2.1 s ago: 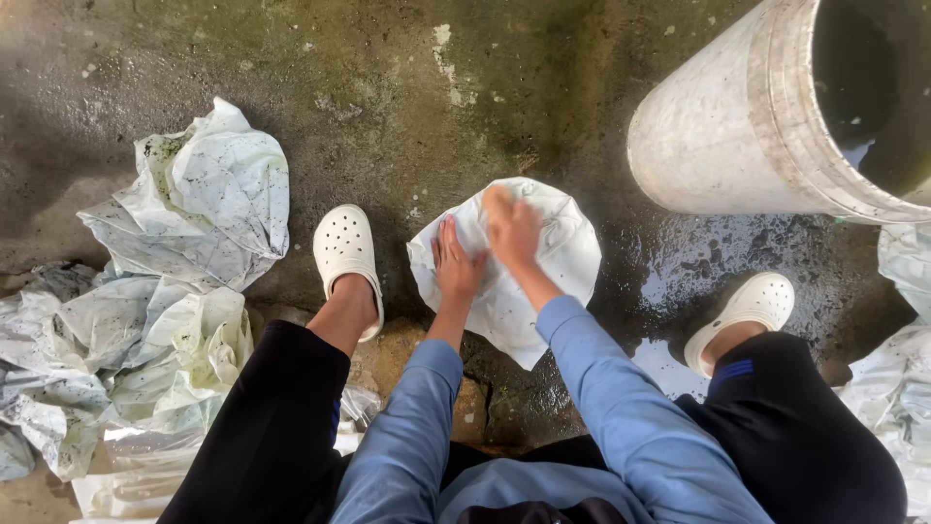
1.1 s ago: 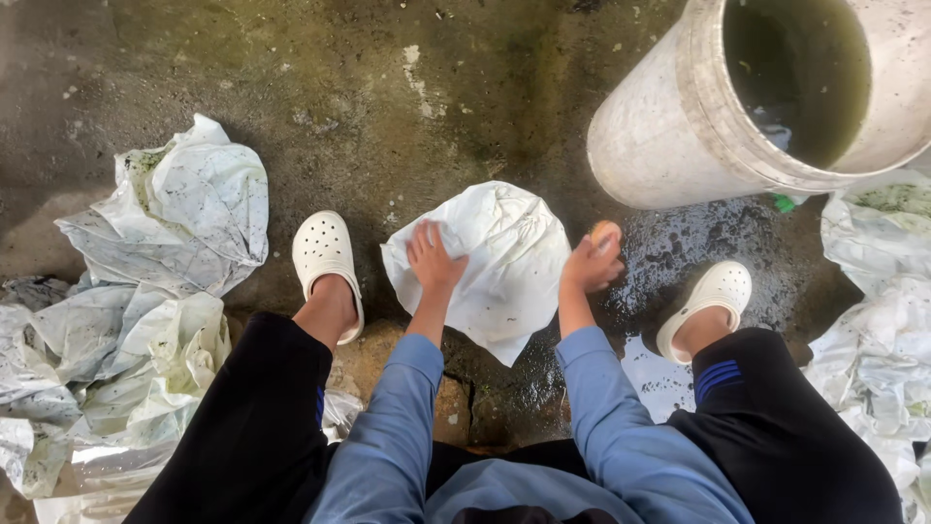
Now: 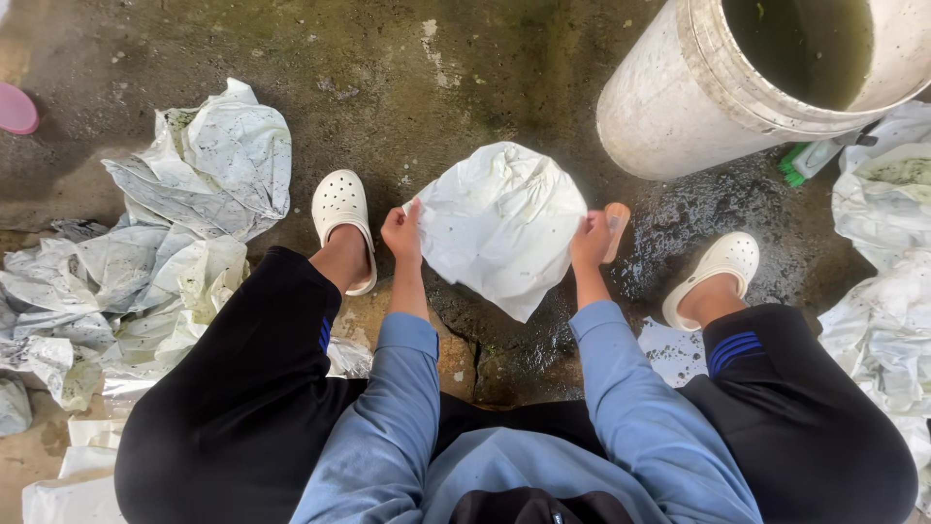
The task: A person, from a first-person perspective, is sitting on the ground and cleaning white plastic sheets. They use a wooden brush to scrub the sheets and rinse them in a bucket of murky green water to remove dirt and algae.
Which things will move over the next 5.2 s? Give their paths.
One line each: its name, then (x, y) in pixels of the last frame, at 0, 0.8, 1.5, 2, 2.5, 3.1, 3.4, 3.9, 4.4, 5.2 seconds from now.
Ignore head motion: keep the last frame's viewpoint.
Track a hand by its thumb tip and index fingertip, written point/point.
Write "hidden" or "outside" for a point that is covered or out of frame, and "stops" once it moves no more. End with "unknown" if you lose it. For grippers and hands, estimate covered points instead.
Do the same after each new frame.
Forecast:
white plastic sheet: (499, 227) (525, 195) (524, 188) (534, 188) (537, 189) (538, 182) (528, 190) (526, 188) stops
wooden scrub brush: (612, 231) (617, 229) (617, 229) (617, 229) (617, 229) (617, 229) (622, 222) (497, 188) (453, 206) (435, 239)
left hand: (419, 201)/(414, 214) (433, 211)/(445, 219) (524, 269)/(510, 216) (479, 205)/(462, 181) (477, 199)/(467, 197) (463, 222)/(447, 226) (449, 214)/(424, 205) (428, 209)/(410, 205) (419, 211)/(412, 214) (418, 207)/(406, 212)
right hand: (585, 217)/(588, 217) (478, 277)/(478, 238) (542, 265)/(566, 225) (572, 247)/(591, 222) (556, 207)/(564, 194) (500, 195)/(507, 193) (597, 218)/(639, 204) (488, 197)/(491, 169) (440, 217)/(435, 194) (420, 256)/(413, 236)

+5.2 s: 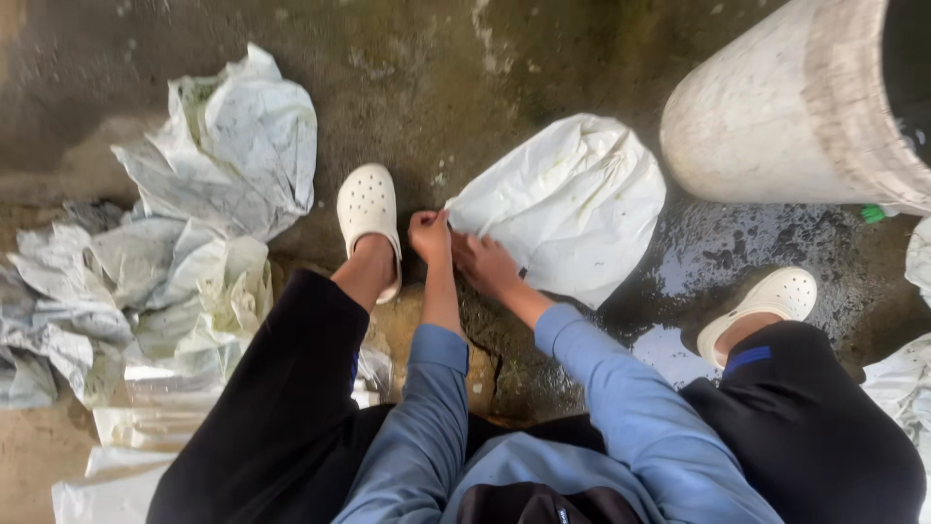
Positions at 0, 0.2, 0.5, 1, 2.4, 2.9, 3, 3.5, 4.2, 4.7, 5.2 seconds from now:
white plastic sheet: (564, 207) (563, 204) (558, 211) (557, 208) (587, 208) (587, 206) (587, 206) (587, 206) (584, 203) (614, 189) (610, 244)
wooden scrub brush: (465, 250) (532, 207) (476, 256) (472, 228) (661, 229) (662, 239) (678, 239) (675, 237) (703, 276) (706, 296) (724, 293)
left hand: (449, 210)/(436, 215) (447, 213)/(435, 218) (443, 212)/(433, 217) (443, 215)/(426, 217) (652, 305)/(659, 283) (602, 253)/(621, 255) (567, 224)/(583, 206) (620, 247)/(609, 249) (521, 165)/(526, 149) (639, 252)/(628, 253) (550, 209)/(512, 186)
right hand: (448, 268)/(443, 246) (519, 215)/(523, 187) (459, 271)/(452, 240) (466, 236)/(447, 213) (644, 233)/(670, 216) (652, 230)/(677, 221) (672, 234)/(692, 225) (669, 230)/(692, 224) (671, 266)/(702, 256) (698, 246)/(714, 244) (665, 251)/(689, 238)

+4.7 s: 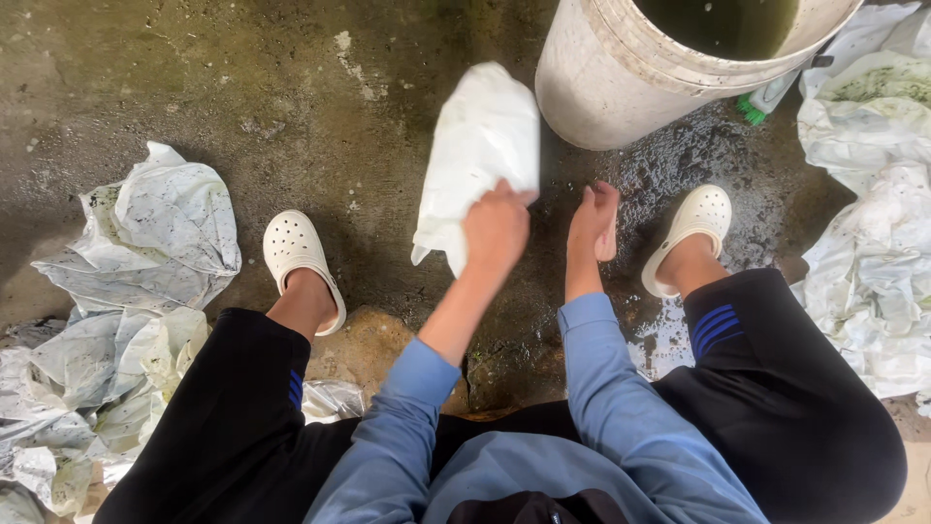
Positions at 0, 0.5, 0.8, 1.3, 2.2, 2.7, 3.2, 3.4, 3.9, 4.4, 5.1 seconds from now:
white plastic sheet: (480, 160) (514, 214) (518, 212) (506, 203) (489, 204) (485, 199) (478, 198) (474, 198) (473, 200) (493, 208) (458, 142)
wooden scrub brush: (607, 230) (607, 219) (607, 219) (607, 219) (600, 216) (416, 212) (402, 198) (414, 182) (444, 257) (601, 214) (609, 220)
left hand: (525, 208)/(518, 213) (449, 199)/(412, 191) (457, 208)/(450, 207) (428, 197)/(411, 200) (404, 232)/(390, 226) (391, 215)/(400, 229) (388, 225)/(395, 234) (384, 223)/(394, 229) (386, 227)/(390, 235) (436, 190)/(428, 178) (373, 93)/(411, 73)
right hand: (588, 190)/(602, 183) (565, 204)/(587, 187) (561, 200)/(586, 172) (564, 208)/(590, 194) (593, 233)/(618, 211) (421, 241)/(432, 219) (409, 218)/(408, 197) (414, 198)/(423, 193) (447, 279)/(436, 266) (585, 233)/(608, 209) (556, 201)/(571, 153)

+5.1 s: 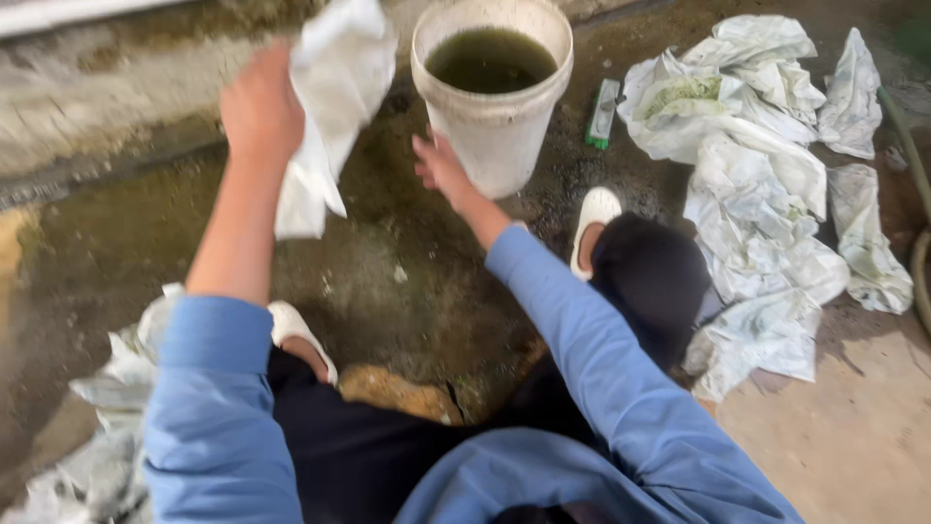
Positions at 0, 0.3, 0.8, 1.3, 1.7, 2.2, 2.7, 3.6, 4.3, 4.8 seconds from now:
white plastic sheet: (332, 102) (354, 27) outside outside (484, 37) (493, 2) (469, 36) (475, 28) (483, 12) (486, 17)
left hand: (276, 79)/(295, 68) outside outside (487, 9)/(496, 9) (483, 84)/(478, 80) (488, 36)/(471, 34) (473, 60)/(464, 67) (471, 53)/(466, 61) (466, 38)/(476, 10) (467, 31)/(470, 19)
right hand: (412, 139)/(428, 129) outside outside (533, 8)/outside (498, 61)/(489, 56) outside (475, 59)/(495, 63) (483, 36)/(476, 40) (482, 15)/outside (504, 16)/(488, 5)

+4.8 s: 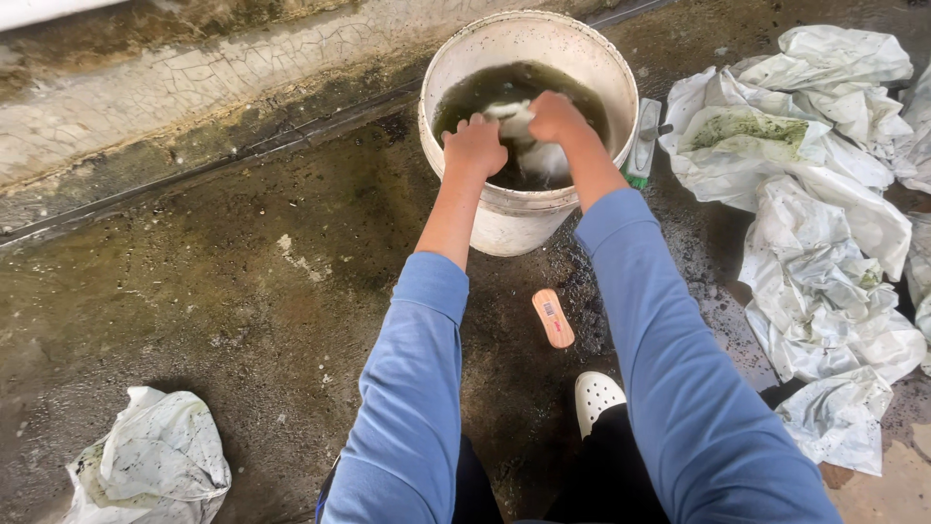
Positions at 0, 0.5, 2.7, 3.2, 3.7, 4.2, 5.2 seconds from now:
white plastic sheet: (521, 131) (527, 99) hidden hidden (345, 111) (286, 253) (375, 307)
left hand: (498, 154)/(498, 131) (486, 104)/(487, 70) (387, 155)/(378, 115) (374, 234)/(369, 199) (290, 208)/(230, 188) (219, 305)/(111, 276) (281, 376)/(187, 308)
right hand: (545, 134)/(521, 111) (524, 50)/(542, 52) unknown

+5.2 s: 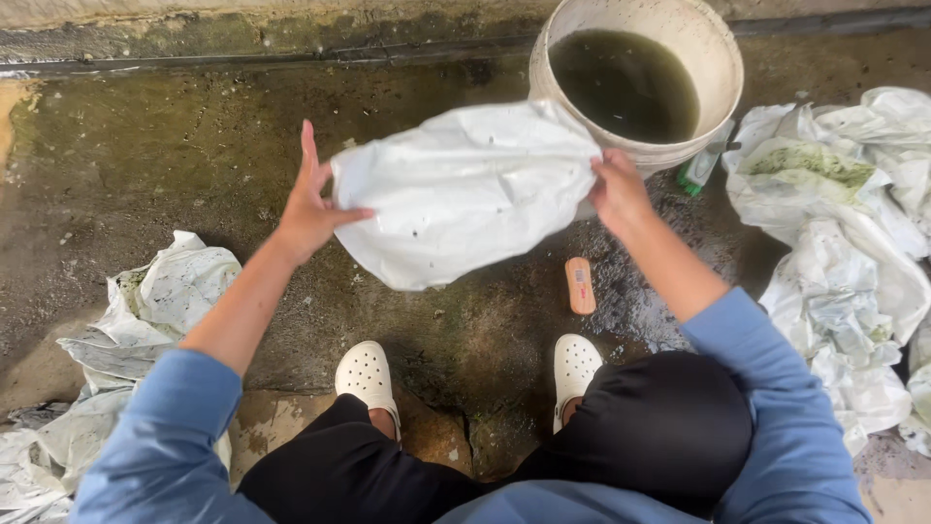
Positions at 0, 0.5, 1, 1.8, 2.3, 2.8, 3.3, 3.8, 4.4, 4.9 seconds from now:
white plastic sheet: (463, 189) (478, 236) (477, 241) (497, 247) (492, 249) (493, 244) (453, 250) (271, 214) (451, 236) (461, 273)
wooden scrub brush: (580, 285) (577, 269) (574, 251) (505, 287) (540, 271) (585, 281) (582, 300) stops
left hand: (370, 218)/(309, 127) (437, 291)/(409, 243) (461, 332)/(473, 294) (448, 344)/(466, 310) (438, 329)/(460, 310) (449, 314)/(451, 311) (397, 239)/(404, 235) (394, 192)/(384, 186) (419, 165)/(430, 156) (417, 185)/(439, 191)
right hand: (593, 164)/(593, 159) (565, 253)/(574, 238) (565, 270)/(570, 249) (516, 298)/(503, 277) (541, 296)/(542, 270) (588, 288)/(590, 273) (608, 231)/(581, 224) (485, 172)/(486, 158) (443, 228)/(479, 160) (497, 183)/(489, 185)

